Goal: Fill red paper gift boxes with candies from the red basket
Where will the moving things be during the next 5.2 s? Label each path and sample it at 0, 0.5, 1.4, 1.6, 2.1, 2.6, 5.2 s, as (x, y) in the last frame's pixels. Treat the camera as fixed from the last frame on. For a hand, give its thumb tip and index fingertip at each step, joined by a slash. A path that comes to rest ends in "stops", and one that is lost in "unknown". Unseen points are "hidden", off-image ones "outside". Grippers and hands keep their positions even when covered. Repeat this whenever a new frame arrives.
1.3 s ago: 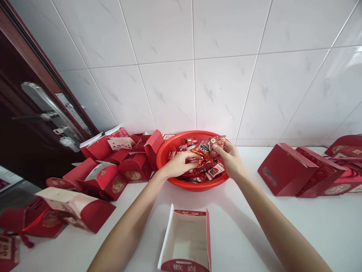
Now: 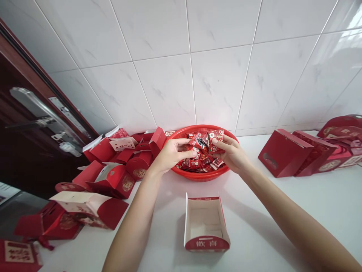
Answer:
red paper gift box with white lettering: (205, 224) (205, 224) (205, 224) (207, 238) (209, 244) (219, 248) (224, 260)
bunch of red candy packets: (206, 141) (207, 145) (231, 194) (221, 215) (213, 239) (210, 227) (208, 261)
left hand: (201, 153)/(201, 145) (200, 166)/(203, 142) (197, 218)/(189, 239) (190, 226)/(183, 246) (194, 245)/(197, 216) (197, 256)/(200, 218) (197, 261)/(213, 199)
right hand: (211, 139)/(211, 138) (214, 145)/(209, 139) (234, 206)/(255, 213) (220, 217)/(238, 231) (218, 243)/(214, 256) (219, 226)/(215, 235) (201, 248)/(217, 264)

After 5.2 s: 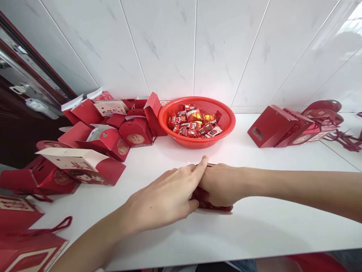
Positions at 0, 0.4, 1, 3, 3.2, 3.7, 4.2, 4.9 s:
red paper gift box with white lettering: (214, 198) (211, 196) (213, 198) (213, 199) (213, 198) (210, 195) (210, 190) (214, 183)
bunch of red candy packets: (203, 198) (206, 200) (203, 189) (207, 194) (208, 194) (207, 188) (206, 188) (224, 184)
left hand: (195, 198)/(209, 157) (197, 198)/(211, 159) (200, 169)/(210, 151) (213, 217)/(215, 158) (215, 216)/(217, 158) (213, 211)/(216, 153) (216, 207)/(214, 150) (225, 201)/(213, 139)
right hand: (198, 191)/(210, 199) (198, 187)/(212, 197) (214, 194)/(207, 196) (215, 188)/(207, 189) (224, 192)/(207, 185) (224, 187)/(206, 183) (218, 177)/(211, 184) (226, 169)/(219, 160)

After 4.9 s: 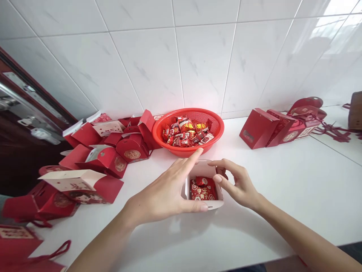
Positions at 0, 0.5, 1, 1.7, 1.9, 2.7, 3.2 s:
red paper gift box with white lettering: (204, 189) (207, 186) (204, 185) (201, 186) (202, 185) (205, 181) (210, 174)
left hand: (213, 206)/(200, 147) (216, 214)/(208, 152) (217, 210)/(206, 149) (202, 177)/(199, 143) (197, 173)/(201, 151) (209, 192)/(205, 167) (208, 189)/(209, 162)
right hand: (214, 174)/(208, 167) (214, 180)/(207, 164) (211, 181)/(202, 168) (211, 187)/(203, 170) (213, 176)/(213, 160) (210, 183)/(210, 162) (204, 184)/(208, 159)

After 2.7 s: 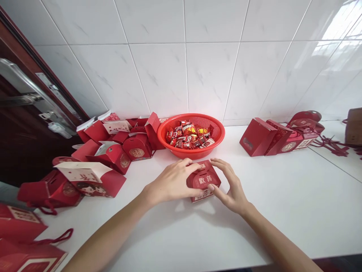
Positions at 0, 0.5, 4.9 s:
red paper gift box with white lettering: (204, 181) (209, 176) hidden
left hand: (207, 192)/(205, 169) (206, 189)/(208, 164) (163, 201)/(155, 207)
right hand: (208, 183)/(209, 164) (203, 184)/(208, 161) (178, 237)/(188, 241)

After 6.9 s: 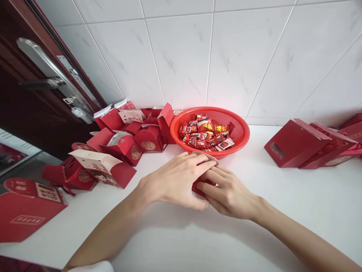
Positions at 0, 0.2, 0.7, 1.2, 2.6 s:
red gift box with cord handles: (203, 185) (197, 178) (191, 190) (195, 186) (207, 175)
left hand: (207, 202)/(219, 167) (203, 194)/(206, 170) (194, 203)/(196, 177) (199, 206)/(197, 165) (203, 166)/(208, 159)
right hand: (206, 187)/(200, 194) (199, 187)/(200, 191) (196, 195)/(185, 190) (213, 199)/(215, 186) (222, 142)/(225, 151)

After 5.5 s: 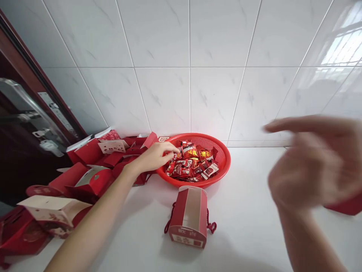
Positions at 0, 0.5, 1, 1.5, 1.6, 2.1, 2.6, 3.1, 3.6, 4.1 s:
handful of small wrapped candies: hidden hidden (197, 162) (200, 157) (201, 157) (201, 157) (205, 152) (204, 152) (212, 151) (212, 151)
left hand: (175, 156)/(180, 156) (176, 180)/(179, 169) (194, 162)/(194, 154) (194, 158)/(193, 160) (190, 164)/(189, 167) (183, 177)/(188, 175) (194, 153)/(192, 151) (201, 152)/(199, 154) (191, 173)/(196, 173) (191, 174)/(187, 176)

